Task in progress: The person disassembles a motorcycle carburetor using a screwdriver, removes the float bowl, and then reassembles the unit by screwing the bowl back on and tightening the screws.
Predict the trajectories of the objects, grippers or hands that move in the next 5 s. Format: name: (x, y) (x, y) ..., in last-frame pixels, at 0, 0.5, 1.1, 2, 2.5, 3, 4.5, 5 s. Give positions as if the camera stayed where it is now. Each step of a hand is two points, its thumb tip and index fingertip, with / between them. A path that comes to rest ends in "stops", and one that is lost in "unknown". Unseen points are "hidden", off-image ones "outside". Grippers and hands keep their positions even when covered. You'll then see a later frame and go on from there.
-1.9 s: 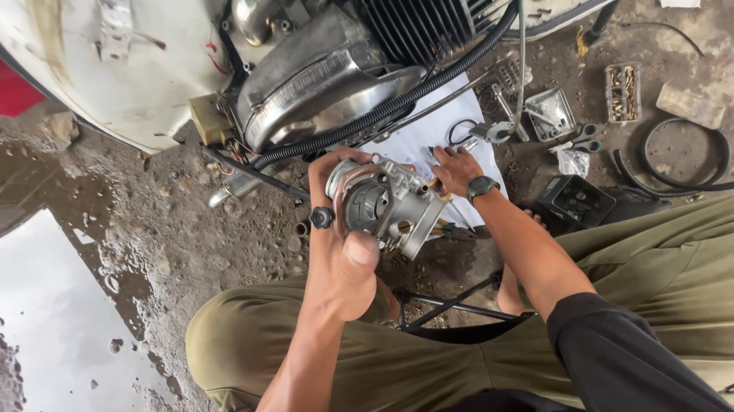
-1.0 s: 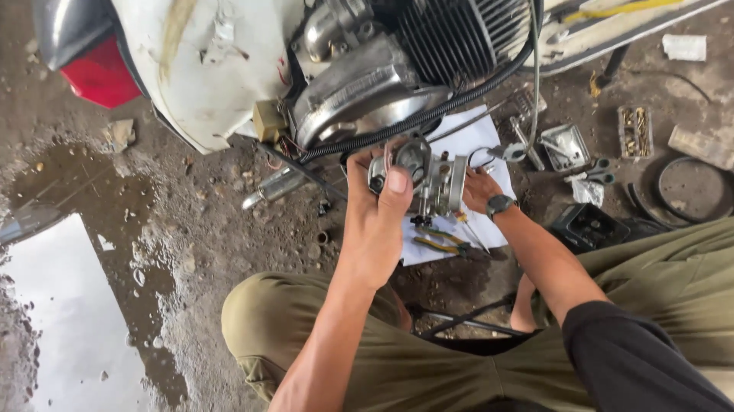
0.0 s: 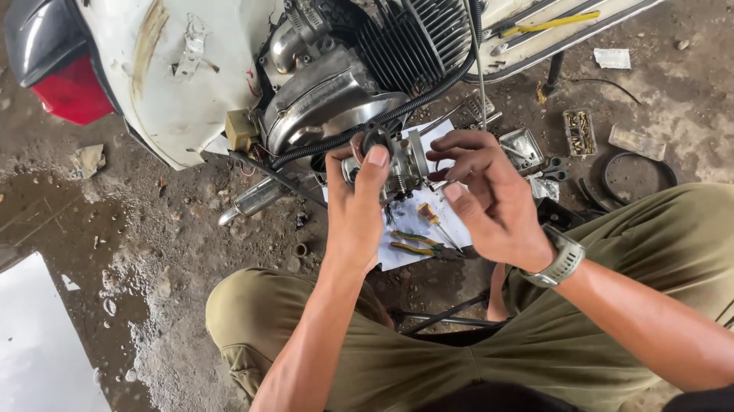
silver metal carburetor: (388, 162) (409, 156) (433, 160) (400, 150) (397, 150) (400, 150) (397, 146) (392, 146)
small metal screw: (442, 185) (453, 156) (448, 165) (440, 178) (437, 177) (444, 174) (440, 168) (435, 169)
left hand: (383, 149)/(369, 149) (377, 136)/(389, 150) (425, 180)/(413, 156) (403, 159)/(375, 155) (405, 158)/(376, 153) (412, 156)/(375, 149) (411, 160)/(372, 156) (409, 161)/(365, 157)
right hand: (455, 184)/(453, 178) (457, 156)/(461, 146) (482, 140)/(485, 126) (444, 187)/(450, 184) (440, 184)/(455, 174) (445, 176)/(456, 169) (439, 171)/(448, 168) (436, 172)/(446, 170)

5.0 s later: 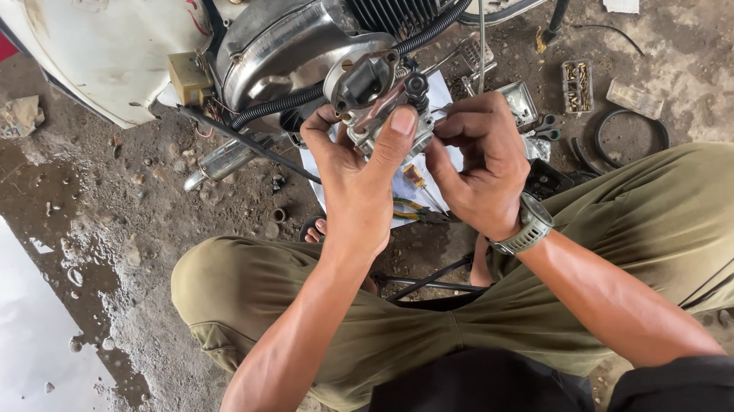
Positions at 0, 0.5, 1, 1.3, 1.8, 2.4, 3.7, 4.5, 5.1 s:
silver metal carburetor: (378, 103) (365, 100) (324, 108) (321, 101) (339, 99) (340, 97) (352, 94) (371, 121) (384, 118)
yellow and black handled screwdriver: (422, 187) (422, 187) (422, 187) (422, 187) (422, 187) hidden (411, 170) (433, 129) (503, 131)
left hand: (401, 123)/(346, 116) (386, 116)/(336, 114) (341, 137)/(301, 120) (334, 131)/(300, 116) (357, 124)/(313, 117) (356, 122)/(313, 113) (368, 117)/(322, 109) (386, 132)/(361, 111) (393, 138)/(398, 109)
right hand: (432, 137)/(444, 134) (430, 123)/(434, 121) (417, 193)/(429, 190) (427, 189)/(434, 190) (433, 165)/(432, 167) (410, 166)/(429, 168) (416, 178)/(427, 177) (433, 159)/(438, 147) (421, 169)/(434, 160)

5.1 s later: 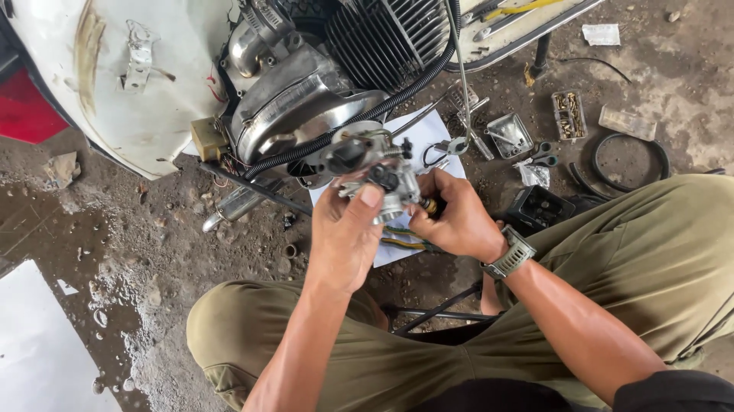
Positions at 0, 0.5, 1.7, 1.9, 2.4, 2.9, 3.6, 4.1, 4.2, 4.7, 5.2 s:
silver metal carburetor: (370, 169) (358, 173) (354, 168) (337, 170) (346, 170) (344, 172) (365, 175) (394, 180) (393, 180) (342, 163) (339, 161)
yellow and black handled screwdriver: (427, 205) (455, 163) (441, 171) (433, 171) (436, 177) (440, 174) (439, 183) (438, 185) (438, 185) (433, 184) (420, 195)
left hand: (378, 187)/(384, 159) (363, 192)/(371, 164) (353, 193)/(361, 152) (336, 197)/(337, 155) (346, 191)/(346, 152) (346, 195)/(349, 159) (380, 202)/(380, 165) (407, 202)/(402, 174) (405, 203)/(399, 173) (324, 167)/(331, 137) (321, 163)/(323, 137)
right hand: (414, 207)/(425, 197) (445, 165)/(433, 162) (433, 170)/(427, 168) (436, 166)/(422, 134) (424, 181)/(432, 165) (434, 174)/(441, 164) (427, 188)/(440, 174) (427, 192)/(434, 172) (428, 191)/(433, 172) (430, 190)/(430, 183) (419, 197)/(416, 197)

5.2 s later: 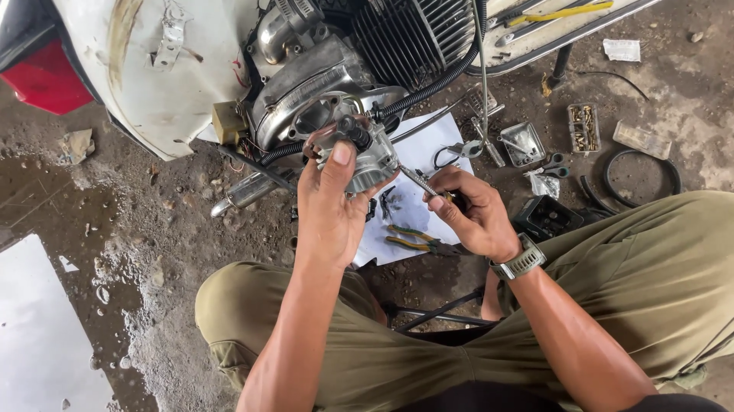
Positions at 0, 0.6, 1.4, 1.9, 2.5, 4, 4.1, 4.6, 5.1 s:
silver metal carburetor: (358, 151) (360, 151) (366, 144) (374, 147) (376, 146) (373, 146) (374, 146) (370, 146) (384, 149)
left hand: (341, 151)/(343, 128) (343, 152)/(348, 129) (361, 151)/(365, 129) (373, 150)/(372, 134) (374, 150)/(371, 133) (370, 149)/(369, 130) (371, 152)/(373, 133) (367, 148)/(368, 132) (388, 165)/(379, 150)
right hand: (433, 194)/(429, 194) (430, 195)/(428, 193) (425, 207)/(429, 195) (419, 203)/(424, 198) (428, 191)/(415, 205) (427, 192)/(436, 190) (429, 189)/(433, 189) (426, 206)/(429, 192) (436, 196)/(419, 194)

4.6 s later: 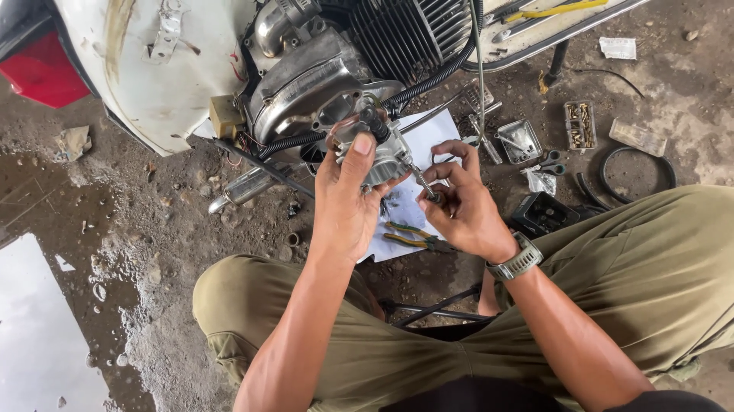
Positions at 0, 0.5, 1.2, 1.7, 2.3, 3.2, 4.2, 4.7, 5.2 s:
silver metal carburetor: (368, 137) (381, 140) (391, 144) (391, 146) (431, 141) (398, 139) (385, 135) (379, 129) (396, 141)
yellow and black handled screwdriver: (431, 192) (436, 187) (439, 196) (471, 179) (502, 152) (444, 167) hidden hidden (469, 199)
left hand: (365, 138)/(366, 124) (386, 156)/(377, 141) (402, 154)/(393, 141) (415, 148)/(387, 139) (415, 168)/(404, 161) (375, 156)/(373, 136) (378, 159)/(356, 140) (376, 161)/(348, 140) (402, 153)/(366, 146)
right hand: (424, 199)/(427, 185) (433, 189)/(417, 188) (444, 199)/(432, 229) (454, 194)/(442, 180) (442, 184)/(465, 133) (449, 176)/(453, 185) (425, 196)/(438, 205) (395, 191)/(409, 203) (420, 197)/(431, 188)

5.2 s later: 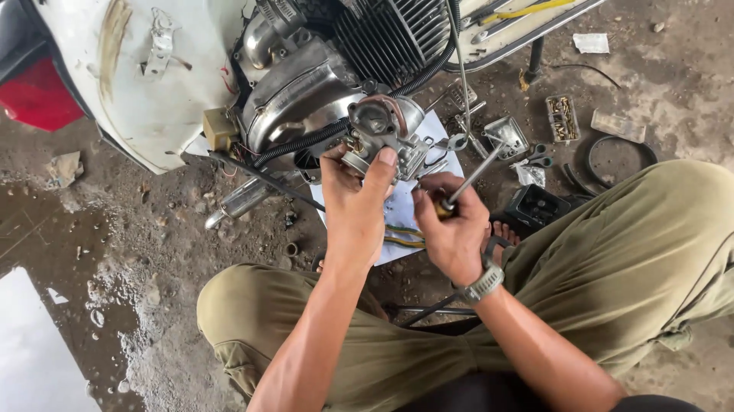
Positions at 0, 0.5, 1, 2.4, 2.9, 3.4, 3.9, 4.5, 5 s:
silver metal carburetor: (387, 137) (385, 139) (385, 140) (382, 133) (375, 131) (373, 130) (373, 131) (380, 134) (382, 133)
yellow and black handled screwdriver: (461, 190) (445, 195) (443, 191) (458, 173) (448, 185) (424, 202) (425, 202) (423, 202) (419, 202)
small metal screw: (417, 184) (400, 185) (401, 183) hidden hidden hidden hidden hidden hidden
right hand: (414, 192)/(424, 183) (400, 190)/(406, 186) (401, 187)/(405, 184) (415, 180)/(437, 184) (437, 186)/(435, 199) (421, 199)/(409, 199) (422, 199)/(409, 198) (420, 201)/(420, 202) (419, 200)/(417, 202)

